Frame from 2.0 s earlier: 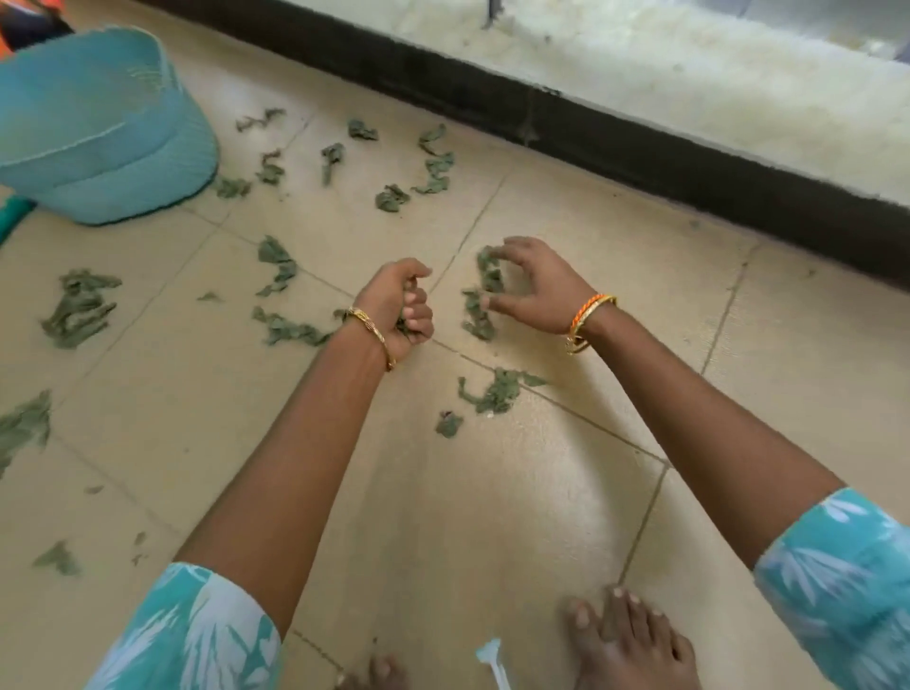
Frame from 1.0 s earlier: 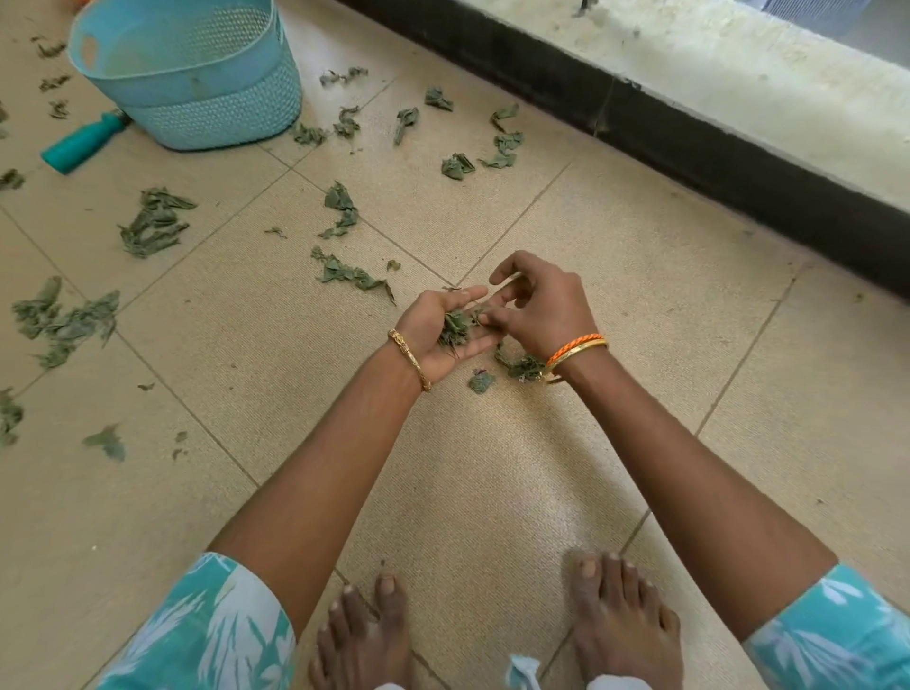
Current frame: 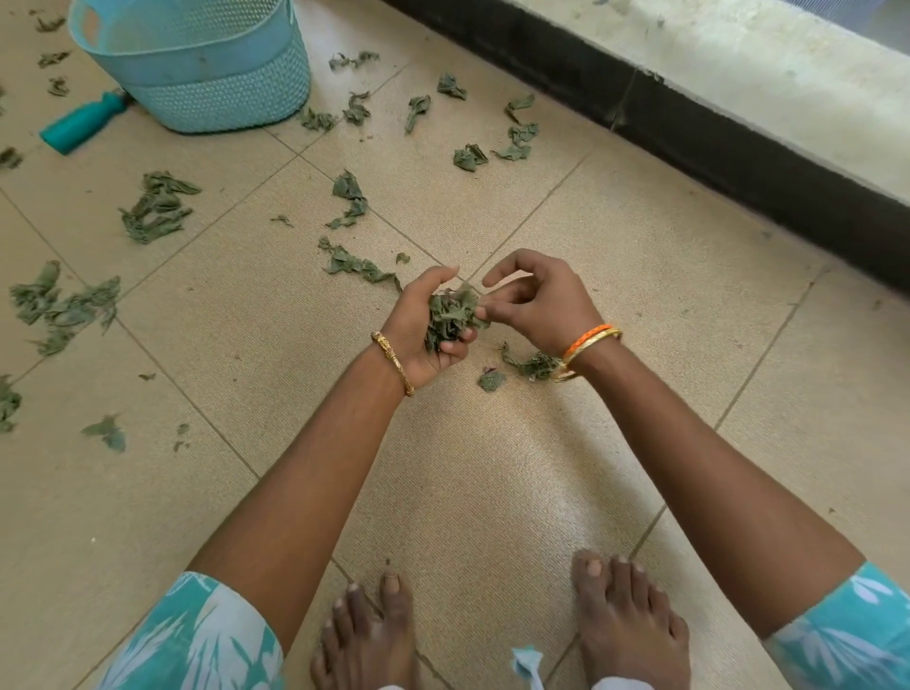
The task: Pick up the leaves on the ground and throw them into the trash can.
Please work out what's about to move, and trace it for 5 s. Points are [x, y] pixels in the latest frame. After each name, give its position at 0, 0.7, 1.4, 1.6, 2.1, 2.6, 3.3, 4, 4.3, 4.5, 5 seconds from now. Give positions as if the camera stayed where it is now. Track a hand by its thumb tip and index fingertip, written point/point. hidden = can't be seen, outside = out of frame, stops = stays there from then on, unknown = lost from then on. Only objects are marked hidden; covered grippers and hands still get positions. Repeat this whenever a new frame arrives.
bunch of green leaves: [451, 316] [426, 343] [427, 352] [411, 344] [353, 363] [288, 320] [255, 298] [269, 308] [310, 290] [309, 286] [302, 302]
left hand: [471, 281]/[477, 302] [449, 318]/[429, 333] [453, 321]/[432, 339] [439, 318]/[414, 337] [361, 316]/[377, 333] [297, 299]/[302, 284] [258, 273]/[244, 286] [275, 277]/[275, 286] [286, 249]/[326, 256] [290, 264]/[314, 265] [307, 266]/[309, 286]
right hand: [476, 310]/[484, 287] [502, 374]/[488, 364] [511, 407]/[498, 395] [495, 375]/[486, 365] [347, 352]/[344, 324] [376, 303]/[372, 243] [356, 245]/[343, 245] [359, 260]/[340, 255] [298, 259]/[278, 202] [310, 220]/[294, 199] [350, 261]/[335, 254]

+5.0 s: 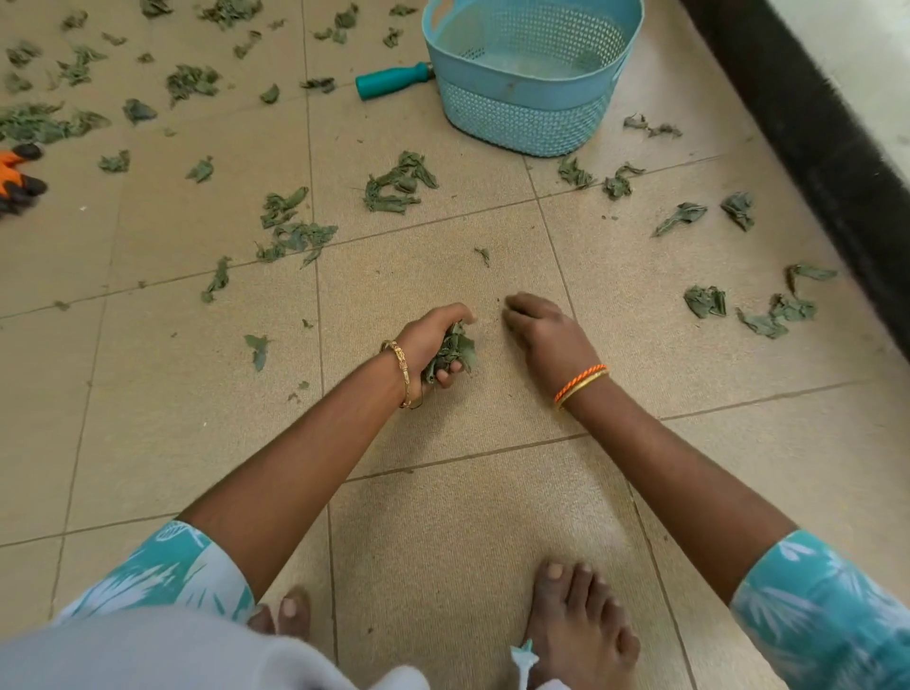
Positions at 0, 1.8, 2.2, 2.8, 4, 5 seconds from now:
bunch of green leaves: [451, 351] hidden hidden [202, 425] [252, 324] [270, 286]

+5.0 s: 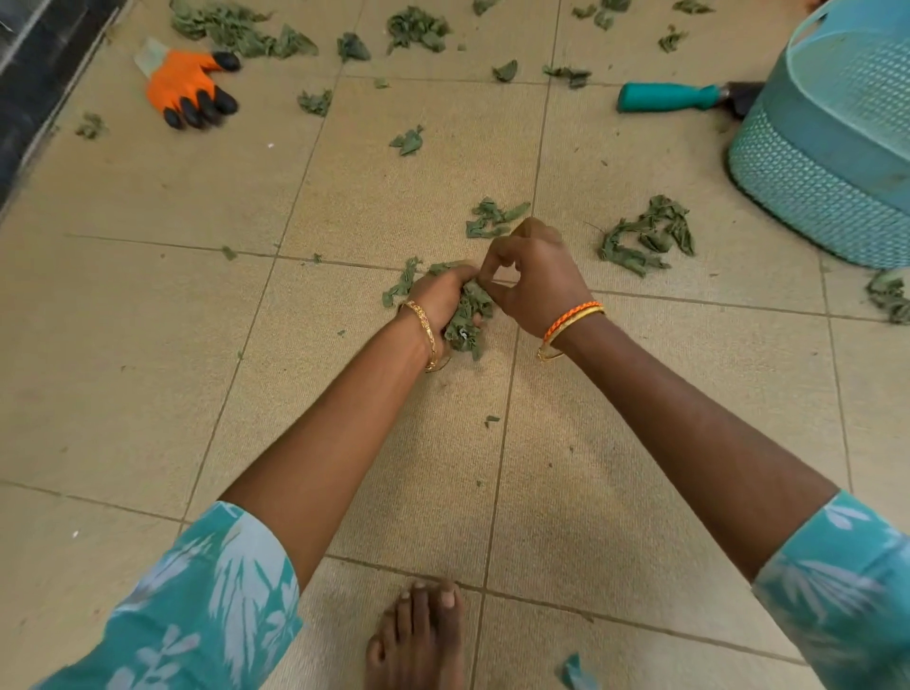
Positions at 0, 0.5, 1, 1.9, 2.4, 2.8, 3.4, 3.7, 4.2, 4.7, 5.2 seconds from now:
bunch of green leaves: [468, 317] [431, 299] [469, 298] [369, 338] [379, 367] [433, 364] [636, 396] [759, 438] [866, 529] outside outside
small wilted leaf clump: [495, 216] [480, 220] [483, 245] hidden hidden hidden hidden hidden hidden hidden hidden
left hand: [485, 276]/[487, 285] [449, 262]/[433, 271] [459, 237]/[491, 273] [363, 299]/[366, 313] [382, 323]/[387, 341] [451, 324]/[462, 340] [661, 361]/[680, 384] [813, 415]/[802, 427] outside outside outside
right hand: [488, 278]/[486, 272] [493, 249]/[470, 223] [505, 240]/[488, 231] [401, 305]/[402, 257] [503, 369]/[469, 349] [522, 334]/[509, 326] [805, 407]/[785, 381] outside outside outside outside

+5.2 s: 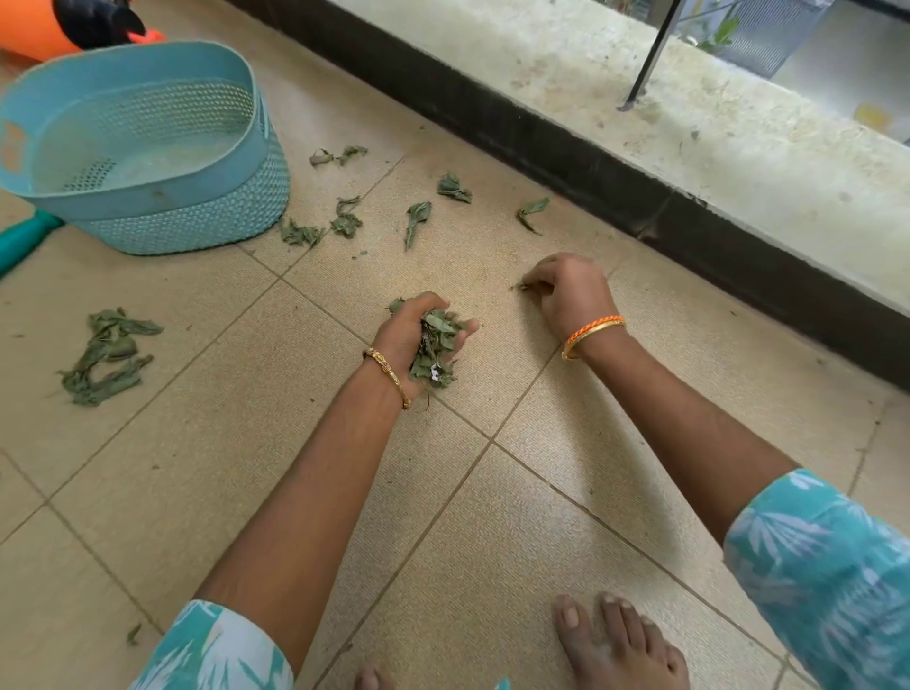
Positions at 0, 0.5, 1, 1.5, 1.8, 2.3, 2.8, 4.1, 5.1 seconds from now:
bunch of green leaves: [437, 346] [462, 332] [433, 335] [427, 347] [427, 349] [417, 352] [418, 353] [362, 332] [297, 338]
curved wilted leaf: [530, 212] [530, 212] [507, 218] [499, 222] [499, 222] [486, 238] hidden hidden hidden
folded wilted leaf: [454, 188] [454, 188] [454, 188] [454, 188] [454, 188] [454, 188] [454, 188] [422, 231] hidden
left hand: [451, 306]/[447, 316] [480, 291]/[489, 304] [449, 298]/[433, 307] [443, 311]/[429, 324] [440, 310]/[426, 325] [432, 313]/[415, 328] [436, 312]/[428, 321] [349, 269]/[358, 300] [297, 303]/[302, 298]
right hand: [539, 283]/[524, 277] [494, 297]/[501, 268] [536, 275]/[510, 238] [498, 330]/[499, 311] [497, 323]/[484, 323] [514, 263]/[481, 233] [495, 276]/[480, 276] [430, 225]/[410, 215] [351, 225]/[341, 218]

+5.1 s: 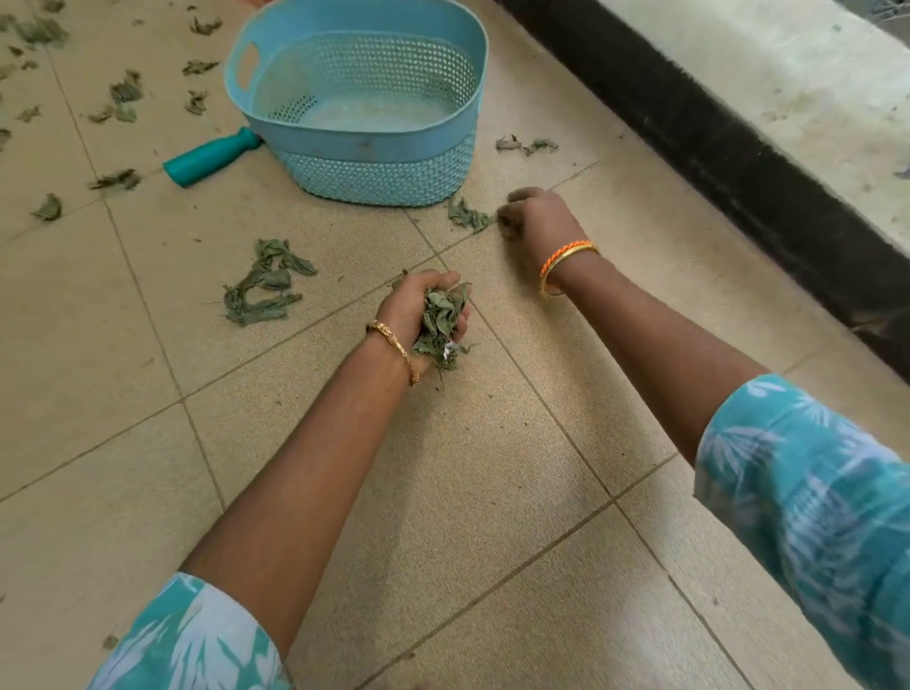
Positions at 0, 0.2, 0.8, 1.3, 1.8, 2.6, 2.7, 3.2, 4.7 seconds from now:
bunch of green leaves: [442, 323] [447, 324] [438, 320] [429, 316] [459, 296] [428, 278] [430, 282] [378, 354] [225, 366]
dry leaf sprig: [526, 145] [526, 145] [526, 145] [526, 145] [526, 145] [520, 186] [519, 193] hidden hidden
large wilted leaf clump: [267, 282] [267, 282] [267, 282] [267, 282] [267, 282] [267, 282] [267, 282] [267, 282] [242, 318]
left hand: [454, 288]/[461, 284] [462, 287]/[474, 281] [444, 272]/[444, 286] [438, 268]/[436, 278] [475, 255]/[487, 263] [448, 241]/[446, 238] [448, 243]/[443, 242] [386, 275]/[416, 306] [225, 320]/[231, 303]
right hand: [521, 221]/[510, 211] [540, 226]/[519, 219] [494, 242]/[464, 219] [482, 228]/[469, 225] [488, 264]/[488, 212] [534, 166]/[523, 161] [530, 190]/[516, 178] [388, 309]/[408, 235] [249, 308]/[229, 304]

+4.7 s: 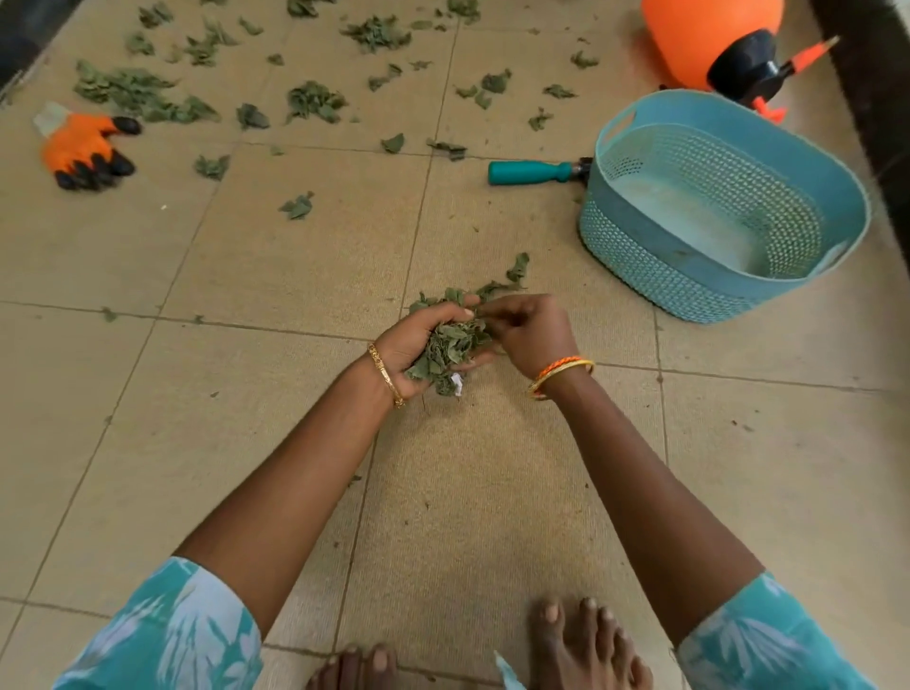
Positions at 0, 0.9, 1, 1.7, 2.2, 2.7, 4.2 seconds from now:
bunch of green leaves: [448, 351] [428, 366] [432, 363] [398, 359] [391, 366] [397, 356] [167, 243]
left hand: [473, 319]/[484, 309] [447, 327]/[459, 327] [454, 316]/[471, 325] [413, 329]/[412, 331] [406, 335]/[408, 333] [414, 301]/[434, 311] [178, 215]/[164, 210]
right hand: [492, 319]/[479, 305] [473, 325]/[468, 303] [460, 329]/[472, 294] [485, 302]/[469, 293] [471, 284]/[467, 260] [415, 310]/[417, 296] [305, 218]/[297, 212]

